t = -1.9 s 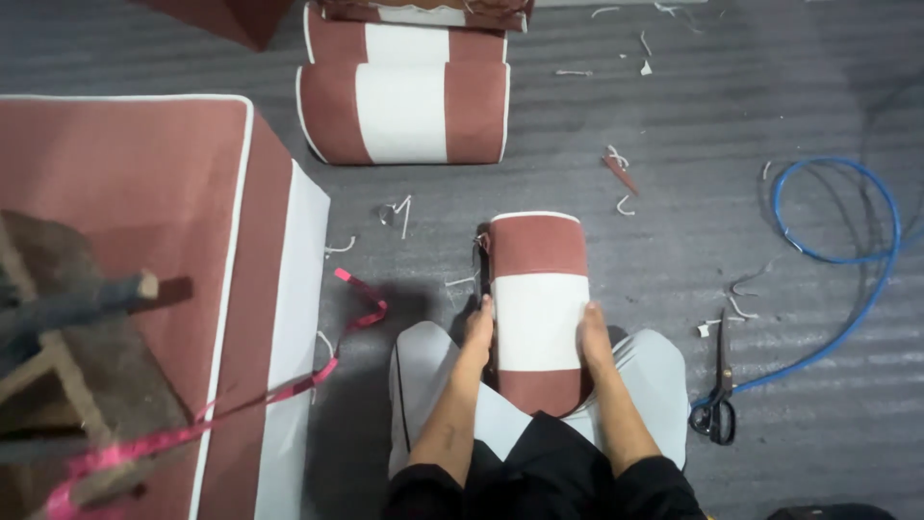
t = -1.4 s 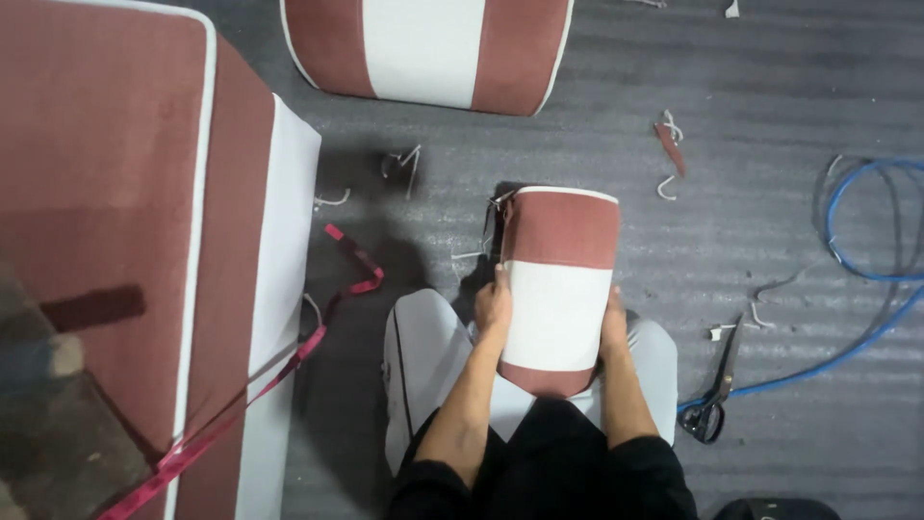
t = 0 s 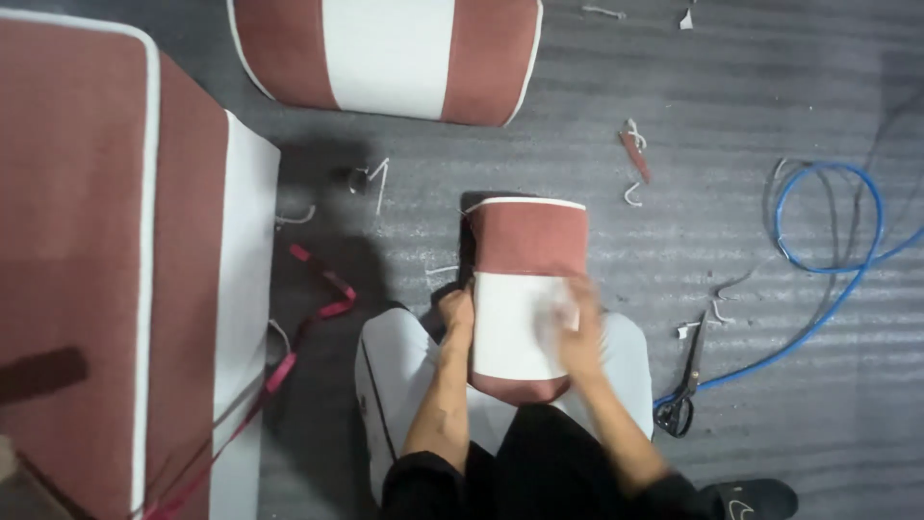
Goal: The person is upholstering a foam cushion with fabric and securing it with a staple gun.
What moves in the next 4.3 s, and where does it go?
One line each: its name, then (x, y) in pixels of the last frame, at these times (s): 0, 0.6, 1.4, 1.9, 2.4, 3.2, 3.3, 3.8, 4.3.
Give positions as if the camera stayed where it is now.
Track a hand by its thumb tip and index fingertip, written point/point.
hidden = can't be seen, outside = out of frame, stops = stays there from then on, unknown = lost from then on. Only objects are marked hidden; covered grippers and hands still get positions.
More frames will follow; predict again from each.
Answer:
red and white striped cushion: (527, 300) (526, 279) (525, 226) (530, 241) (518, 234) (520, 216) (526, 212) (508, 248) (534, 288)
yellow pneumatic staple gun: hidden (674, 454) (440, 275) (366, 284) (382, 296) (366, 347) (368, 351) (623, 412) hidden
left hand: (471, 275)/(469, 296) (474, 265)/(475, 286) (475, 200)/(479, 211) (486, 198)/(476, 197) (466, 236)/(475, 249) (452, 240)/(463, 253) (453, 239)/(463, 252) (456, 249)/(455, 255) (485, 303)/(482, 287)
right hand: (557, 315)/(561, 299) (655, 473)/(655, 471) (537, 236)/(533, 216) (448, 235)/(462, 226) (451, 237)/(462, 218) (447, 290)/(464, 282) (453, 293)/(470, 283) (635, 316)/(645, 304) unknown

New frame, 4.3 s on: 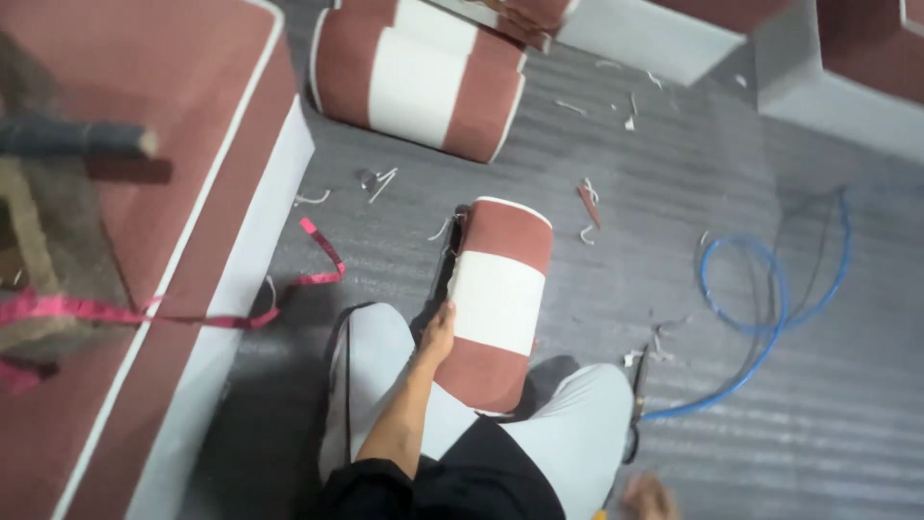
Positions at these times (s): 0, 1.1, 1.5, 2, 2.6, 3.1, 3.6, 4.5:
red and white striped cushion: (495, 303) (508, 339) (487, 331) (463, 340) (480, 331) (475, 329) (472, 338) (456, 358)
left hand: (451, 306)/(449, 300) (431, 326)/(435, 307) (432, 308)/(428, 307) (422, 300)/(416, 314) (430, 269)/(434, 303) (418, 270)/(419, 297) (412, 288)/(414, 314) (399, 286)/(398, 315)

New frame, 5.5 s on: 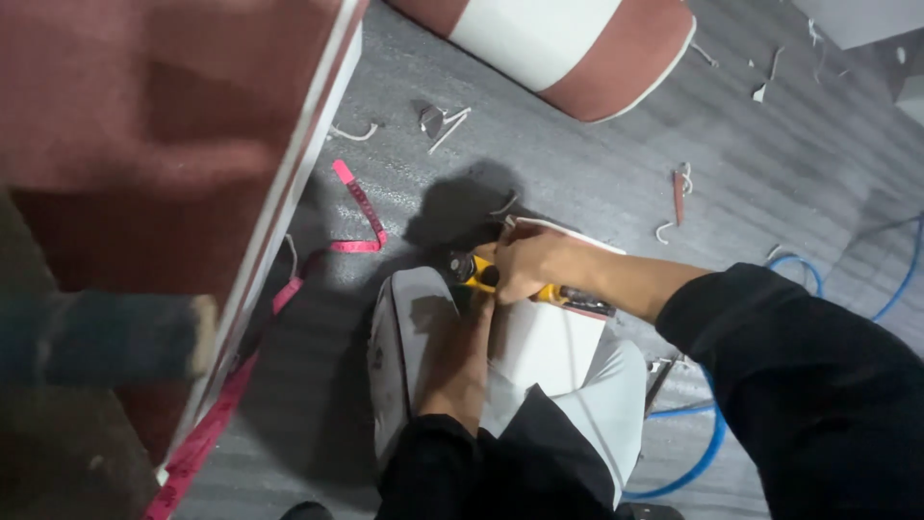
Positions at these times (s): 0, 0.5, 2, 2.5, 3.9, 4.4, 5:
yellow pneumatic staple gun: (517, 283) (602, 300) (689, 328) (636, 323) (599, 231) (589, 243) (640, 289)
left hand: (519, 258)/(504, 242) (502, 235)/(500, 236) (495, 240)/(491, 258) (527, 213)/(516, 224) (548, 219)/(540, 224) (532, 223)/(529, 223) (522, 231)/(518, 246)
right hand: (489, 278)/(485, 249) (599, 329)/(612, 284) (520, 289)/(531, 237) (626, 333)/(624, 332) (586, 236)/(601, 234) (575, 243)/(590, 241) (635, 281)/(638, 276)

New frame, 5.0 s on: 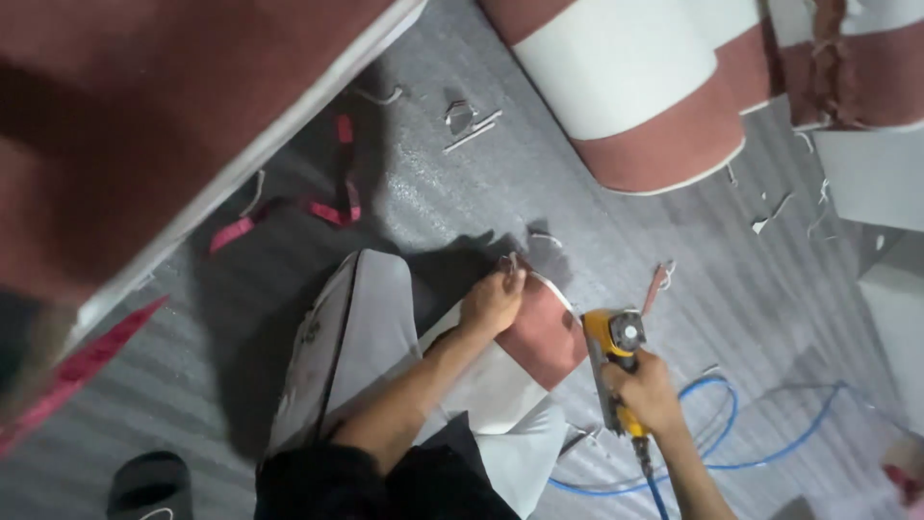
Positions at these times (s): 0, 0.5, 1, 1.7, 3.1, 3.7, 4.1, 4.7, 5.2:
red and white striped cushion: (513, 354) (492, 347) (514, 353) (550, 328) (545, 399) (545, 436) (498, 390) (506, 365) (517, 364)
yellow pneumatic staple gun: (618, 368) (564, 288) (555, 301) (658, 425) outside stops
left hand: (523, 274)/(511, 289) (513, 255)/(502, 252) (529, 263)/(527, 262) (510, 285)/(498, 296) (584, 434)/(574, 358) (547, 424)/(558, 403) unknown
right hand: (612, 366)/(615, 364) (547, 296)/(559, 280) (526, 301)/(552, 301) (651, 408)/(654, 415) (528, 435)/(504, 438) (605, 488)/(639, 485) (528, 447)/(519, 467) (558, 392)/(533, 385) (593, 380)/(566, 378)

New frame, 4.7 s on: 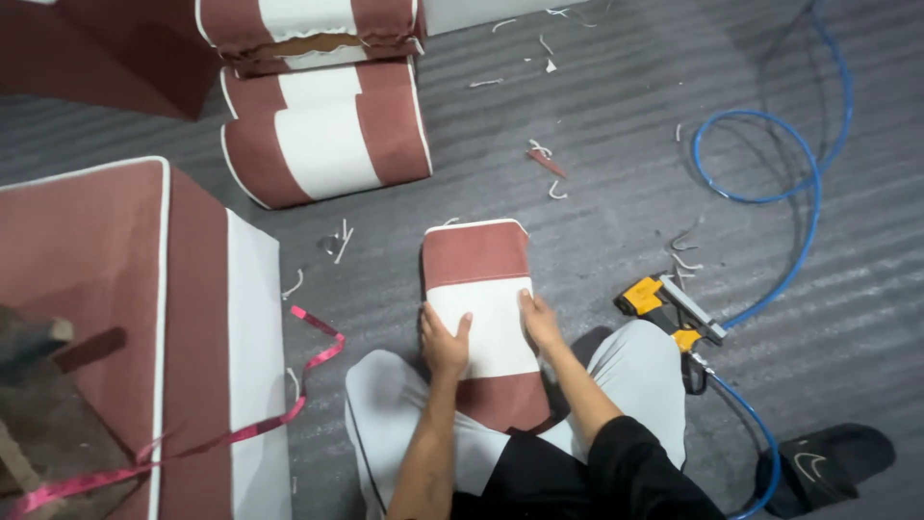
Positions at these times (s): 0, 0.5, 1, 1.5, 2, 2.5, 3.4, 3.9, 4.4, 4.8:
red and white striped cushion: (484, 321) (487, 312) (491, 319) (475, 319) (465, 322) (473, 306) (472, 297) (468, 298) (481, 292) (480, 313)
yellow pneumatic staple gun: (666, 312) (666, 312) (666, 312) (666, 312) (666, 312) (666, 312) (561, 334) (550, 339) (612, 272) (611, 291)
left hand: (470, 315)/(423, 302) (473, 326)/(430, 317) (459, 317)/(434, 322) (426, 265)/(417, 282) (518, 283)/(480, 254) (521, 290)/(493, 256) (517, 290)/(488, 252) (517, 289)/(487, 254) (524, 280)/(493, 248) (517, 244)/(512, 241)
right hand: (525, 293)/(520, 305) (538, 260)/(534, 275) (537, 284)/(522, 286) (526, 287)/(516, 311) (521, 290)/(509, 304) (569, 296)/(568, 295) (569, 313)/(565, 322) (559, 312)/(552, 322) (593, 264)/(612, 261) (524, 253)/(516, 270)

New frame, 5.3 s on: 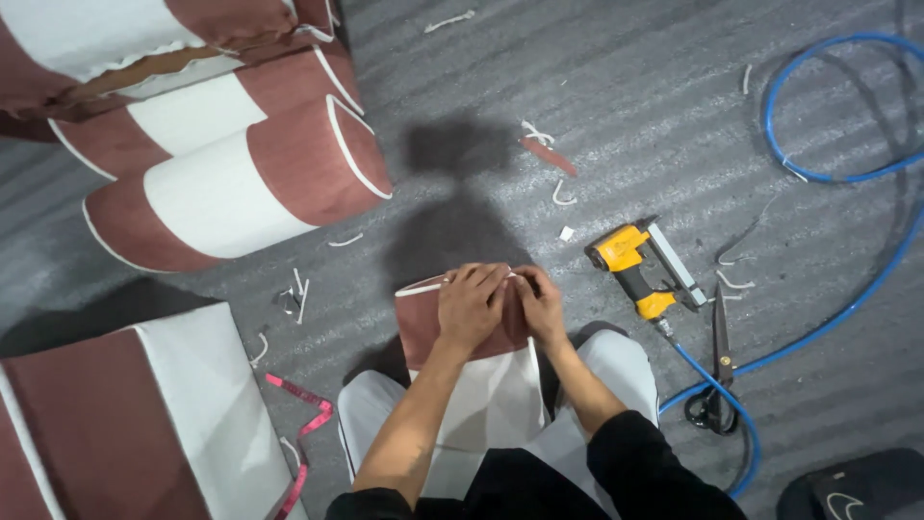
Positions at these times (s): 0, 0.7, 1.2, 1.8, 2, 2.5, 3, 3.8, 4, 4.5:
red and white striped cushion: (471, 358) (503, 336) (469, 365) (470, 365) (464, 357) (469, 356) (471, 360) (477, 353) (467, 355) (471, 360)
yellow pneumatic staple gun: (642, 270) (642, 270) (642, 270) (642, 270) (642, 270) (637, 271) (590, 308) (558, 313) (555, 328) (572, 328)
left hand: (505, 283)/(507, 271) (533, 291)/(535, 267) (498, 270)/(493, 264) (517, 290)/(510, 269) (515, 283)/(510, 270) (511, 267)/(509, 257) (509, 267)/(502, 245) (514, 265)/(509, 247) stops
right hand: (518, 278)/(514, 273) (514, 255)/(507, 265) (501, 263)/(503, 270) (502, 253)/(494, 271) (499, 250)/(494, 265) (598, 278)/(635, 259) (602, 281)/(594, 298) (578, 286)/(564, 303) (575, 301)/(558, 315) (590, 294)/(572, 309)

